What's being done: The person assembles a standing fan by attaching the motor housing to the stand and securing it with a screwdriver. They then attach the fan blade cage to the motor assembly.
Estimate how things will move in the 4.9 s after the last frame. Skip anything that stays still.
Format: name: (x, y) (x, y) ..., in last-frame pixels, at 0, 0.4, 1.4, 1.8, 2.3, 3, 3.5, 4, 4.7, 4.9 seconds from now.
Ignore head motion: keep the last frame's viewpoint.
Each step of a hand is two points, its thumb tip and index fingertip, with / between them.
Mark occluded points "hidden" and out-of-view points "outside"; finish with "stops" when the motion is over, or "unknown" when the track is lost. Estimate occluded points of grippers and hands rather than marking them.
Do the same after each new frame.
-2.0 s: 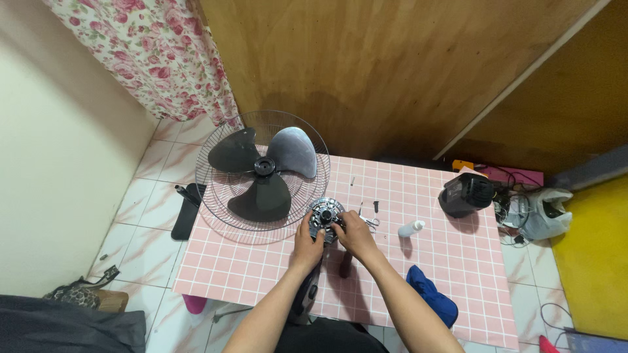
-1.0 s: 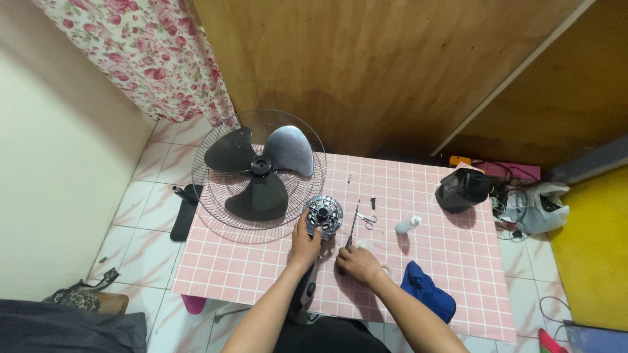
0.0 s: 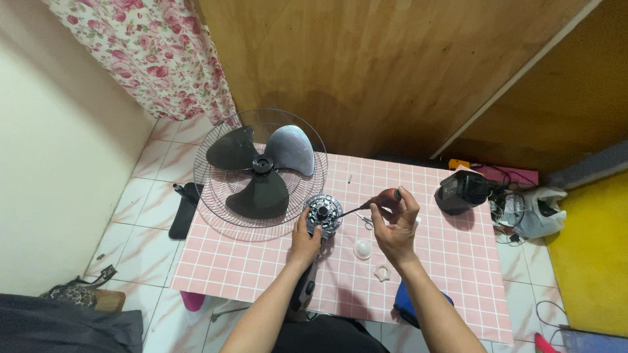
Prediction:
screwdriver with red and black handle: (376, 202) (373, 199) (346, 193) (342, 195) (347, 191) (350, 187) (340, 189) (348, 188) stops
right hand: (372, 208)/(397, 190) (368, 207)/(392, 188) (347, 199)/(353, 181) (336, 196)/(344, 183) (352, 194)/(357, 180) (356, 183)/(361, 171) (341, 188)/(344, 176) (345, 183)/(357, 176) (347, 188)/(359, 182) (352, 191)/(357, 181)

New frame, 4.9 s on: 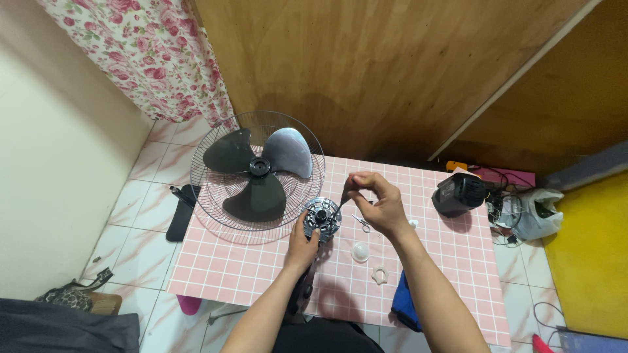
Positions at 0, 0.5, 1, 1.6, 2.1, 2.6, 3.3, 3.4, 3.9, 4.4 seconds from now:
left hand: (316, 231)/(305, 211) (316, 231)/(305, 210) (316, 230)/(305, 210) (317, 231)/(305, 211) (316, 229)/(305, 210) (316, 230)/(305, 210) (316, 229)/(304, 210) (316, 230)/(305, 210) (319, 230)/(302, 209) (330, 238)/(293, 210)

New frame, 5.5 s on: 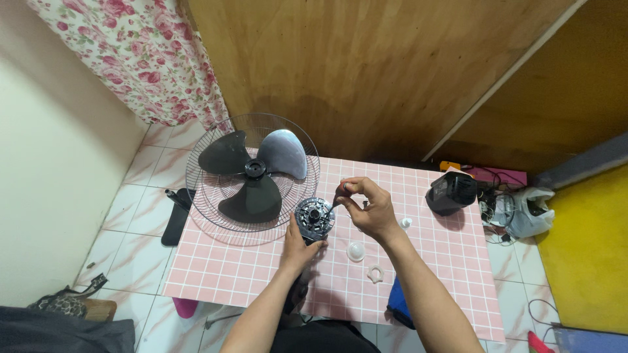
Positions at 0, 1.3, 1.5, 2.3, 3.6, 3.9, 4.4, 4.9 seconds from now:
screwdriver with red and black handle: (339, 197) (339, 242) (339, 244) (336, 251) stops
right hand: (340, 198)/(348, 190) (337, 281)/(333, 273) (342, 280)/(332, 272) (400, 230)/(400, 226) (307, 205)/(307, 203) (308, 212)/(309, 211) stops

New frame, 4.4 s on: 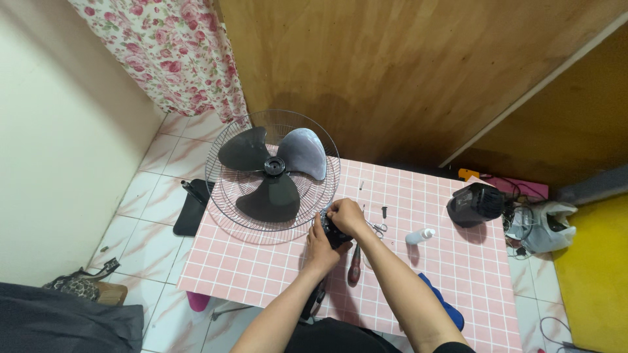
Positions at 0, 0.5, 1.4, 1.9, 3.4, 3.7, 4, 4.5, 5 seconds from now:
left hand: (351, 246)/(314, 213) (350, 246)/(314, 213) (350, 244)/(313, 213) (351, 244)/(313, 213) (349, 245)/(314, 213) (349, 244)/(314, 213) (349, 247)/(320, 210) (349, 248)/(327, 210) (349, 248)/(330, 212)
right hand: (330, 213)/(329, 212) (332, 213)/(330, 210) (329, 214)/(327, 214) (328, 213)/(327, 213) (330, 215)/(331, 209) (351, 211)/(348, 211) (368, 234)/(365, 230) (362, 275)/(352, 268) (358, 274)/(348, 262)

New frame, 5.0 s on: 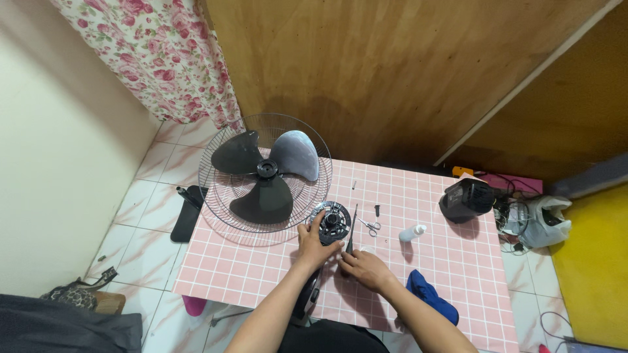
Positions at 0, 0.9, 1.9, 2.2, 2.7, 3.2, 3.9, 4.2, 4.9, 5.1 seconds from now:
screwdriver with red and black handle: (349, 245) (369, 194) (357, 191) (344, 188) (338, 189) (334, 189) stops
left hand: (342, 246)/(322, 211) (342, 245)/(317, 211) (342, 245)/(318, 211) (342, 247)/(319, 212) (342, 245)/(318, 211) (341, 245)/(315, 211) (340, 244)/(306, 211) stops
right hand: (351, 272)/(341, 260) (370, 194)/(389, 176) (360, 190)/(375, 173) (351, 193)/(351, 170) (335, 189)/(342, 176) (338, 189)/(342, 179) (335, 191)/(339, 182) stops

